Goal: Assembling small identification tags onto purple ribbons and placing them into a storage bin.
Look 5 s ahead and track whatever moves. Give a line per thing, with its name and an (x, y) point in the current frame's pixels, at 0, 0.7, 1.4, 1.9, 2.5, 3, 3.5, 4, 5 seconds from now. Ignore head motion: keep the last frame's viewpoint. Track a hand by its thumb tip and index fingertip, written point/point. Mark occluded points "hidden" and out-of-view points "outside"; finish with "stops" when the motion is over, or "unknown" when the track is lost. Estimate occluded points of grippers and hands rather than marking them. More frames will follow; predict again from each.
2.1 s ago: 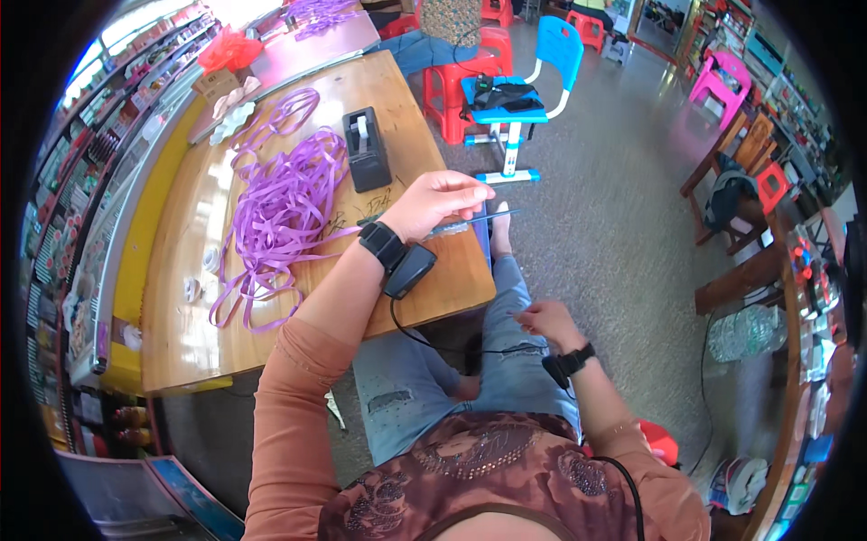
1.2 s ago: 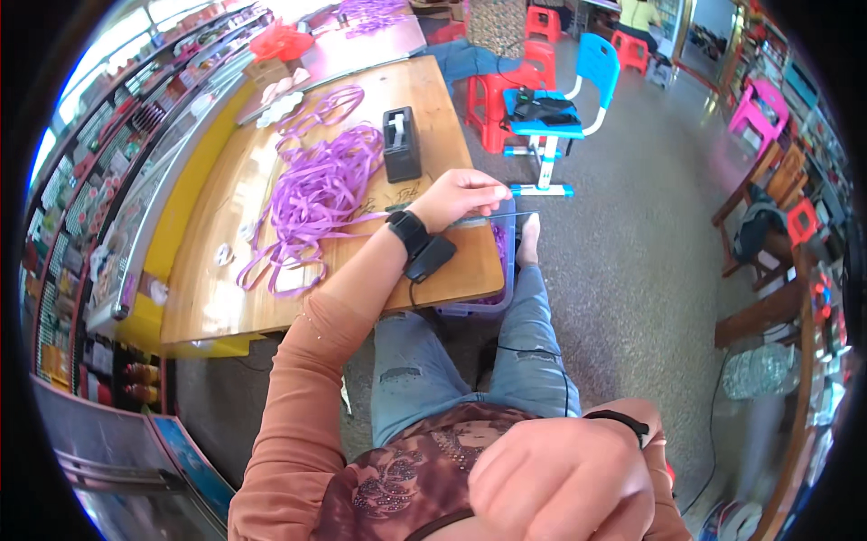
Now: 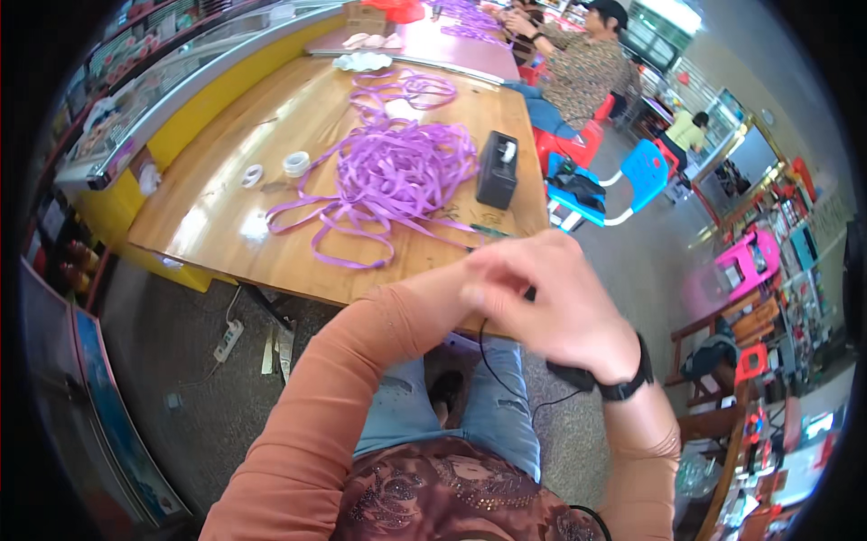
purple ribbon loop: hidden hidden (542, 52) (558, 55) (584, 62) (608, 132) (622, 157) (603, 154) (623, 303)
left hand: (581, 275)/(583, 270) (596, 275)/(600, 266) (589, 280)/(588, 282) (585, 277)/(583, 280) (580, 275)/(576, 276) (590, 272)/(589, 265) (523, 217)/(524, 202) (428, 112)/(431, 110) (462, 212)/(478, 197)
right hand: (482, 293)/(482, 268) (474, 141)/(467, 139) outside outside outside (651, 64)/(633, 60) (706, 121)/(687, 110) (706, 201)/(696, 188) (671, 281)/(657, 273)

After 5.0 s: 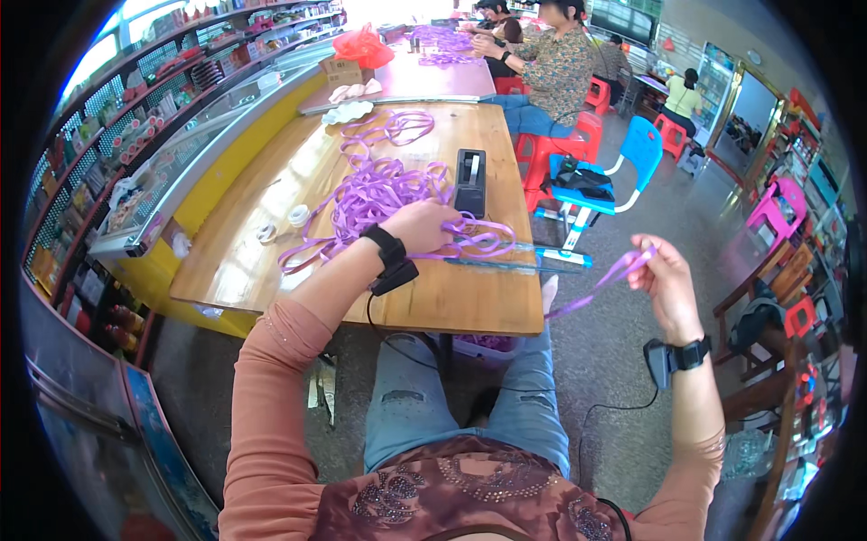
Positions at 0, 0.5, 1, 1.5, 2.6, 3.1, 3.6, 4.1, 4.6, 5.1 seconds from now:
purple ribbon loop: (606, 280) (576, 356) (563, 345) (541, 347) (591, 263) (565, 275) (611, 276) (564, 303) (558, 314) (579, 298)
left hand: (440, 231)/(453, 214) (436, 246)/(428, 236) (401, 191)/(408, 173) (551, 311)/(551, 329) (571, 255)/(570, 266) (577, 264)/(577, 278) (574, 271)/(568, 287) (575, 290)/(570, 303) (577, 289)/(575, 295) (562, 269)/(567, 266)
right hand: (649, 245)/(635, 241) (596, 340)/(584, 335) (571, 335)/(557, 324) (568, 322)/(554, 306) (616, 268)/(604, 276) (596, 270)/(593, 254) (653, 273)/(645, 284) (577, 313)/(579, 282) (582, 294)/(574, 287) (605, 275)/(597, 270)

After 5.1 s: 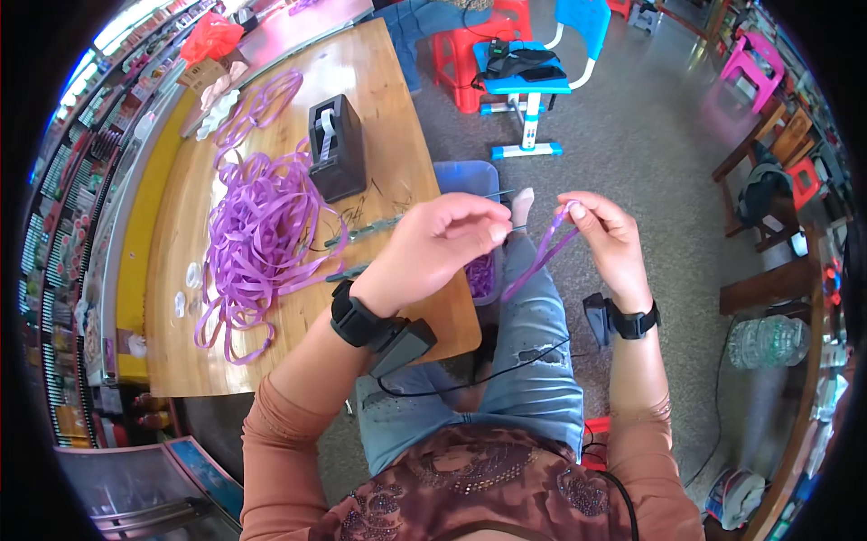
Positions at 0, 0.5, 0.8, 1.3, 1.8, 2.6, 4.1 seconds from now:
purple ribbon loop: (542, 250) (496, 205) (487, 232) (472, 249) (476, 233) (480, 236) (511, 317)
left hand: (496, 232)/(506, 218) (471, 221)/(474, 207) (471, 224)/(474, 206) (462, 207)/(465, 199) (466, 194)/(471, 186) (461, 193)/(468, 183) (533, 361)/(527, 370)
right hand: (573, 209)/(560, 200) (505, 181)/(489, 173) (483, 197)/(466, 187) (470, 220)/(458, 216) (480, 213)/(468, 202) (489, 291)/(487, 296) (526, 397)/(524, 394)

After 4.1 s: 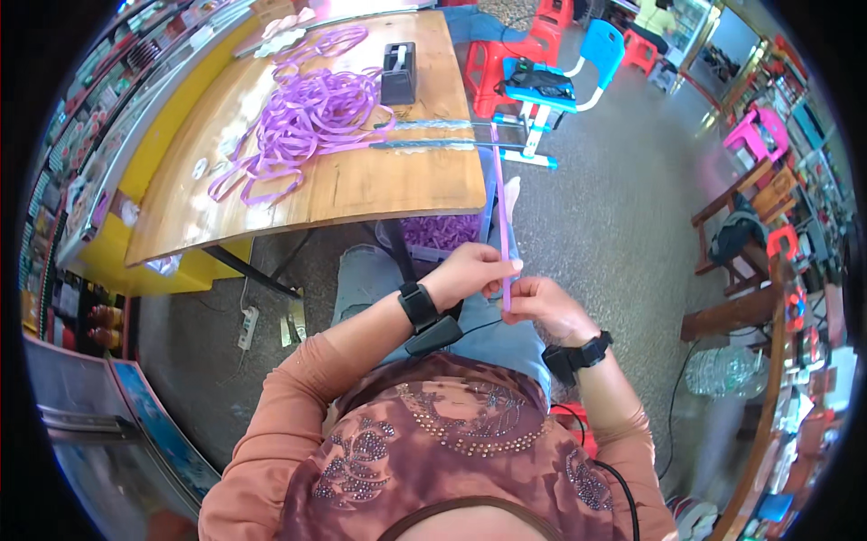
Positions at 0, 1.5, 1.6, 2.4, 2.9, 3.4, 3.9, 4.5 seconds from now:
purple ribbon loop: (503, 223) (491, 185) (491, 187) (492, 214) (496, 217) (502, 219) (500, 222) (513, 221)
left hand: (517, 262)/(509, 277) (470, 268)/(468, 261) (469, 268)/(468, 259) (490, 307)/(486, 301) (500, 304)/(500, 313) (504, 309)/(503, 312) (502, 310)/(507, 307) (518, 324)/(536, 300)
right hand: (505, 302)/(502, 305) (486, 223)/(486, 232) (485, 222)/(485, 231) (487, 221)/(484, 230) (494, 152)/(488, 161) (500, 150)/(492, 150) (494, 152)/(488, 155) (504, 165)/(504, 166)

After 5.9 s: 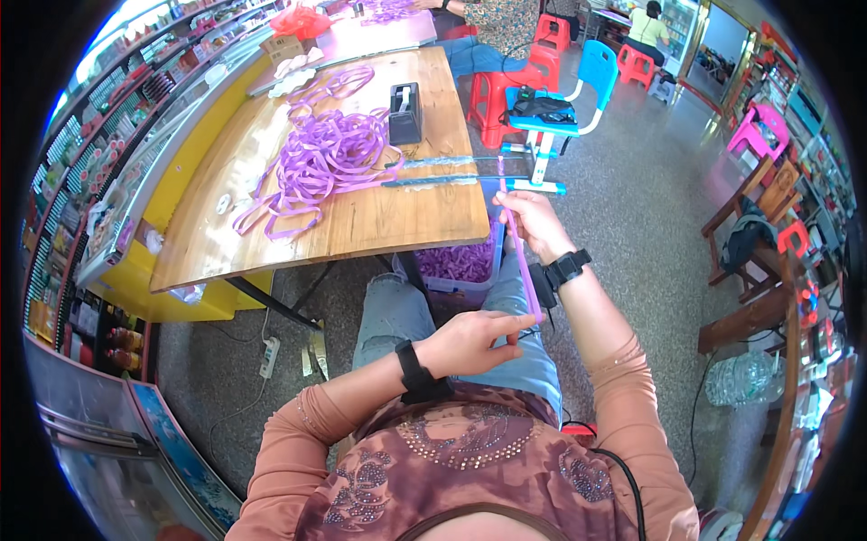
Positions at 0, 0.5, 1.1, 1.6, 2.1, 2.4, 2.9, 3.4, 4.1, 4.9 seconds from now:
purple ribbon loop: (520, 250) (518, 252) (518, 248) (520, 219) (500, 142) (498, 160) (502, 185) (504, 187) (506, 215) (510, 210)
left hand: (515, 355)/(541, 317) (514, 352)/(536, 331) (513, 350)/(538, 321) (499, 281)/(538, 263) (478, 133)/(482, 131) (497, 153)/(497, 157) (505, 167)/(493, 172) stops
right hand: (499, 197)/(497, 204) (503, 197)/(497, 209) (522, 204)/(513, 209) (520, 216)/(511, 204) (505, 119)/(496, 119) (499, 141)/(494, 142) (500, 207)/(499, 223) (500, 195)/(495, 185) (503, 235)/(497, 242) (510, 232)/(505, 242)

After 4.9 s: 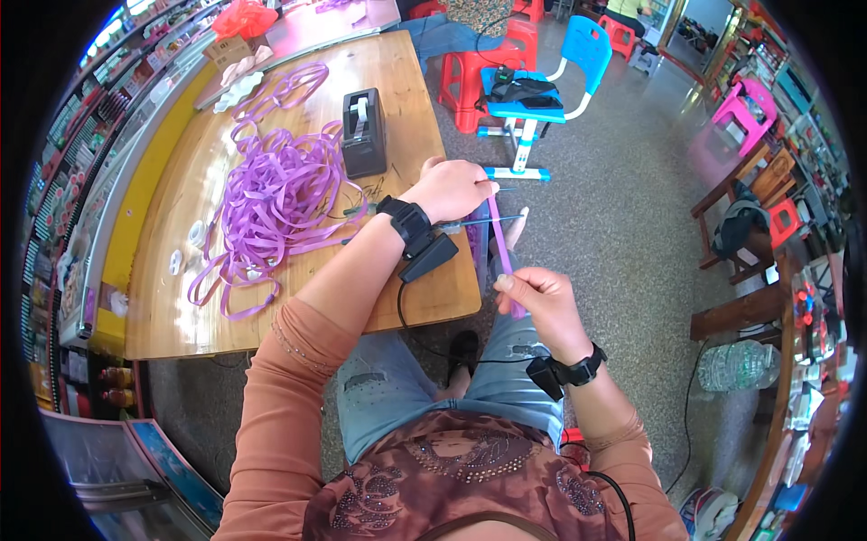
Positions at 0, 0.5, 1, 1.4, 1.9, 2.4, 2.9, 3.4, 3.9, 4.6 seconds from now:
purple ribbon loop: (501, 246) (512, 218) (494, 189) (489, 200) (491, 201) (491, 200) (489, 206) (491, 211) (488, 224) (512, 199)
left hand: (491, 188)/(476, 191) (507, 227)/(497, 218) (498, 168)/(483, 164) (489, 178)/(478, 176) (484, 179)/(473, 179) (487, 176)/(478, 177) (484, 169)/(479, 173) (486, 194)/(472, 197) (479, 222)/(488, 217) (497, 217)/(494, 215)
right hand: (504, 282)/(497, 293) (526, 198)/(517, 219) (532, 193)/(527, 190) (508, 212)/(501, 203) (491, 203)/(487, 182) (492, 199)/(487, 178) (486, 218)/(479, 219) (494, 230)/(484, 240) (493, 230)/(485, 240) (520, 191)/(513, 203)

